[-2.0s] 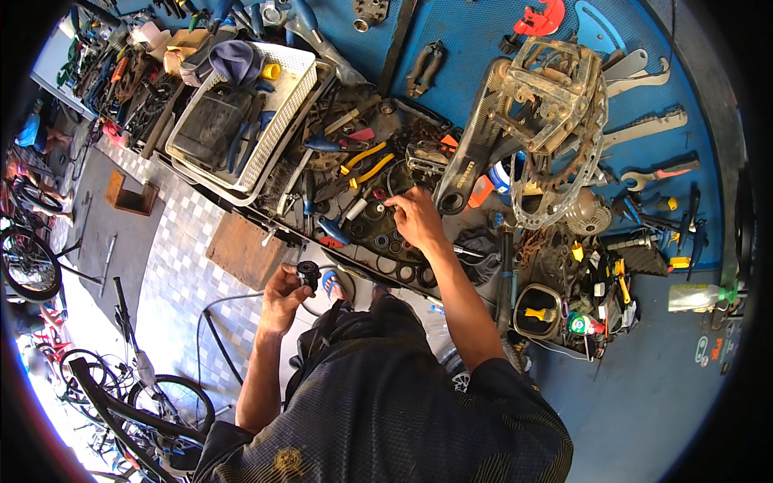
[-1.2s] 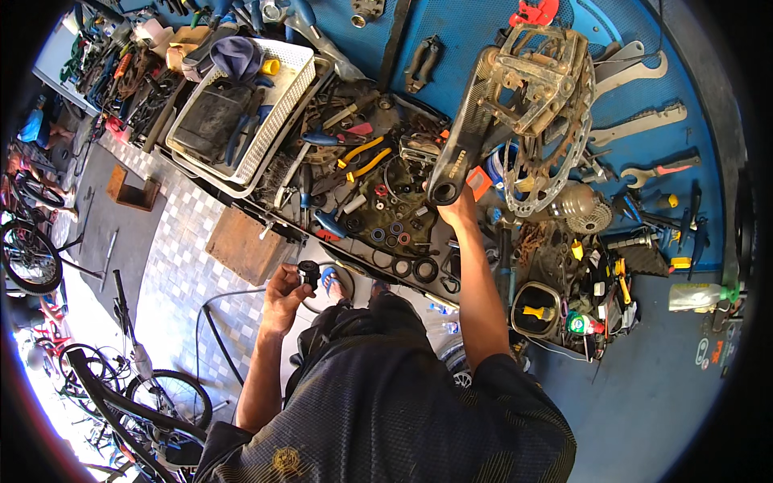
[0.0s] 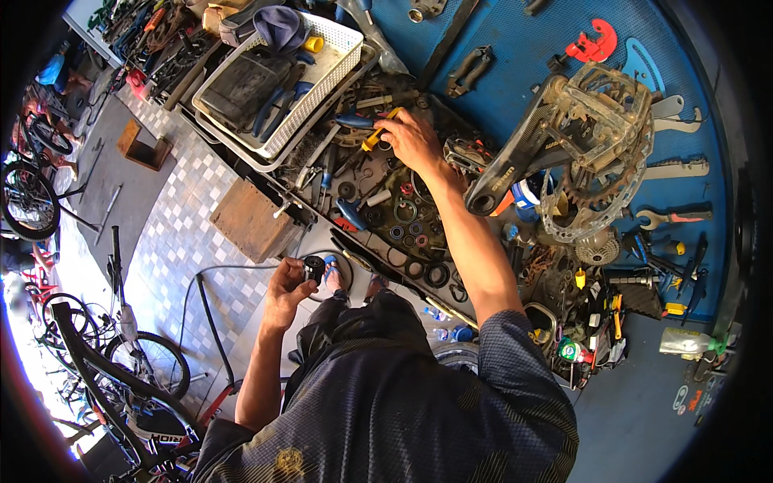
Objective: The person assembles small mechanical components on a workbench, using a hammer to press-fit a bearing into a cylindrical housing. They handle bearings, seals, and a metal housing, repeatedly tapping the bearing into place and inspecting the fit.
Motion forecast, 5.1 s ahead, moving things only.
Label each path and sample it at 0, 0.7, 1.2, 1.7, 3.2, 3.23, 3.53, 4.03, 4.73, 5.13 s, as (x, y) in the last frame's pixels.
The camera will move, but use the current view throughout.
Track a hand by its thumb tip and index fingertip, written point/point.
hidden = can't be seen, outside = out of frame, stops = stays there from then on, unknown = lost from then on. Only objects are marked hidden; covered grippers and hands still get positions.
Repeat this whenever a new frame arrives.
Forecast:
black cylindrical freehub housing: (313, 268) (311, 266) (319, 262) (316, 266) (398, 271) (399, 271) (404, 278) (374, 286) (395, 279) (399, 280)
blue-handled hand tool: (350, 215) (349, 211) (356, 189) (335, 175) (320, 199) stops
orange cardboard box: (504, 203) (504, 203) (504, 203) (504, 203) (544, 257) (543, 256) (505, 218) (493, 173) stops
left hand: (313, 283)/(303, 267) (312, 283)/(299, 264) (320, 279)/(308, 262) (316, 283)/(305, 265) (399, 288)/(389, 268) (399, 286)/(390, 266) (405, 292)/(394, 275) (375, 301)/(364, 285) (396, 292)/(386, 277) (400, 294)/(390, 277)
right hand: (383, 136)/(379, 124) (361, 214)/(364, 192) (362, 190)/(367, 171) (343, 185)/(347, 176) (535, 271)/(552, 248) (535, 273)/(553, 250) (505, 233)/(519, 207) (475, 261)/(481, 238) (461, 285)/(468, 271) (496, 250)/(505, 261)

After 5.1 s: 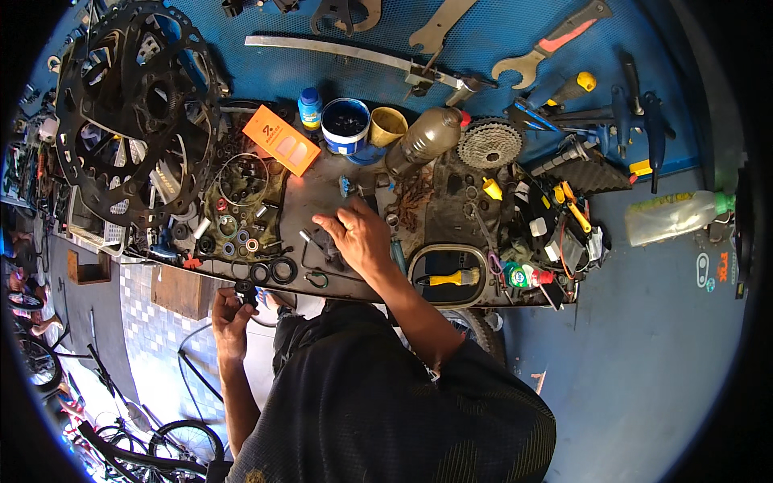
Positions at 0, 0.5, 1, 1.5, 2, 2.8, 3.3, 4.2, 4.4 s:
black cylindrical freehub housing: (245, 292) (251, 295) (249, 298) (245, 305) (240, 302) (231, 285) (235, 274) stops
dark grey rag: (341, 245) (352, 157) (334, 157) (340, 173) stops
left hand: (251, 305)/(237, 293) (257, 310)/(242, 298) (256, 312)/(242, 301) (255, 318)/(236, 307) (252, 310)/(238, 295) (249, 292)/(224, 272) (253, 284)/(230, 262) (251, 278)/(228, 259) (251, 275)/(228, 259)
right hand: (317, 219)/(342, 224) (378, 122)/(381, 125) (355, 140)/(357, 129) (294, 210)/(293, 199) (256, 308)/(244, 286) (273, 215)/(268, 204) (239, 283)/(231, 265) (243, 290)/(230, 256) (248, 287)/(236, 254)

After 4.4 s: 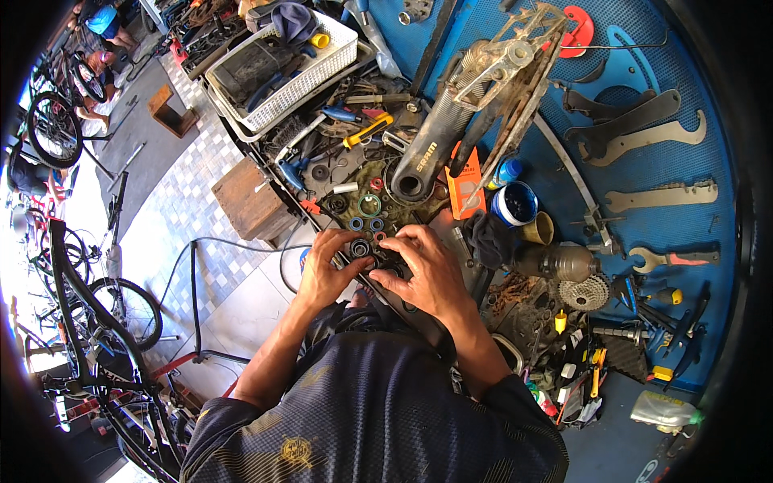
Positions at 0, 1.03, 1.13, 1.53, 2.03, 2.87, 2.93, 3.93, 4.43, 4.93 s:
black cylindrical freehub housing: (360, 249) (329, 257) (330, 258) (342, 257) (345, 257) (348, 257) (348, 257) (347, 262) (338, 270) (344, 270)
red-sealed bearing: (380, 237) (383, 239) (383, 239) (357, 249) (349, 255) (348, 255) (348, 255) (346, 260) (338, 269) (343, 268)
left hand: (371, 263)/(362, 235) (342, 270)/(330, 244) (342, 272)/(332, 246) (354, 272)/(345, 244) (353, 270)/(349, 240) (357, 269)/(351, 241) (358, 270)/(351, 241) (359, 277)/(348, 250) (351, 284)/(342, 257) (356, 284)/(347, 257)
right hand: (374, 275)/(385, 243) (378, 241)/(387, 234) (377, 239)/(387, 234) (361, 252)/(366, 243) (354, 255)/(359, 249) (351, 250)/(342, 244) (351, 249)/(341, 244) (455, 240)/(457, 234) (485, 233)/(495, 233) (502, 228)/(536, 214)

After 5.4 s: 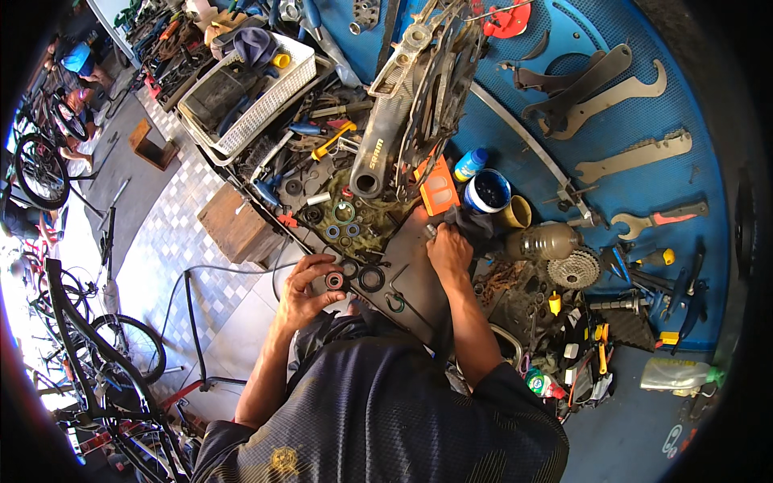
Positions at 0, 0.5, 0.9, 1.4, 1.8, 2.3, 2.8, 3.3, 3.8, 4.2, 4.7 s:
black cylindrical freehub housing: (335, 281) (360, 280) (332, 282) (314, 284) (315, 278) (315, 278) (314, 282) (314, 285) (316, 283) stops
small metal socket: (431, 231) (359, 266) (380, 240) (403, 209) (400, 213) (393, 218) (403, 214) (412, 216) (408, 224) hidden hidden
red-sealed bearing: (335, 280) (330, 276) (326, 274) (304, 273) (304, 268) (305, 268) (304, 271) (304, 274) (305, 272) (307, 274) (314, 278)
left hand: (346, 300)/(339, 270) (347, 279)/(358, 261) (325, 283)/(334, 268) (302, 281)/(311, 267) (304, 276)/(313, 262) (306, 278)/(314, 263) (305, 281)/(311, 264) (303, 283)/(311, 269) (307, 283)/(312, 267) (313, 285)/(313, 266) (323, 290)/(318, 269)
right hand: (435, 239)/(440, 234) (358, 277)/(357, 261) (398, 194)/(404, 191) (403, 198)/(399, 199) (408, 203)/(403, 205) (388, 228)/(395, 198) (403, 218)/(401, 199) (405, 228)/(407, 206) (398, 233)/(403, 217) (396, 235)/(394, 229) (405, 213)/(407, 209)

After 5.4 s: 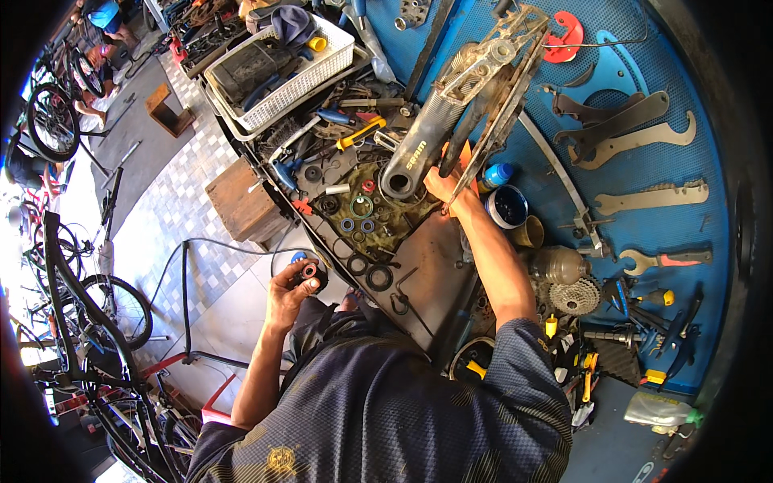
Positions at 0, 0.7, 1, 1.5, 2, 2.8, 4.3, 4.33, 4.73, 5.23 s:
black cylindrical freehub housing: (314, 274) (316, 273) (315, 274) (314, 272) (312, 272) (319, 278) (215, 264) (211, 264) (198, 266) (197, 241)
red-sealed bearing: (309, 270) (310, 268) (311, 269) (309, 267) (307, 267) (314, 273) (215, 263) (211, 263) (198, 265) (197, 240)
hammer with black and blue handle: hidden hidden hidden hidden hidden (475, 289) (282, 340) (278, 341) (248, 347) (230, 308)
left hand: (319, 282)/(314, 263) (319, 279)/(315, 261) (319, 280)/(315, 263) (318, 278)/(315, 261) (318, 280)/(313, 261) (325, 287)/(319, 269) (213, 274)/(219, 256) (210, 275)/(216, 257) (197, 275)/(202, 259) (195, 249)/(202, 236)
right hand: (419, 161)/(421, 146) (418, 155)/(420, 139) (416, 165)/(416, 150) (365, 180)/(365, 177) (397, 180)/(390, 171) (467, 286)/(489, 282) (272, 341)/(281, 345) (267, 343)/(276, 348) (237, 348)/(250, 351) (217, 307)/(236, 311)

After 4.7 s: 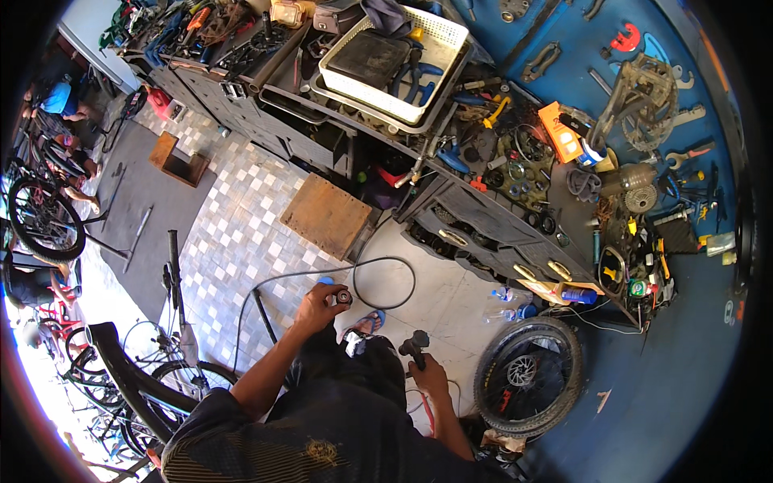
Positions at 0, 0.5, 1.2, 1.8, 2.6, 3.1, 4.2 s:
black cylindrical freehub housing: (343, 298) (316, 275) (274, 220) (276, 227) (270, 233) (269, 241) (327, 244)
red-sealed bearing: (343, 297) (316, 274) (267, 221) (269, 227) (263, 233) (264, 241) (326, 243)
hammer with black and blue handle: (418, 355) (376, 329) (391, 283) (390, 296) (355, 257) (377, 225) (389, 239)
left hand: (348, 308)/(344, 288) (318, 285)/(319, 267) (277, 226)/(267, 214) (279, 233)/(267, 219) (272, 240)/(263, 227) (272, 247)/(265, 234) (327, 252)/(327, 238)
right hand: (410, 362)/(419, 359) (365, 334)/(380, 329) (382, 285)/(391, 283) (379, 295)/(386, 290) (348, 255)/(347, 252) (378, 209)/(376, 210) (386, 223)/(387, 224)

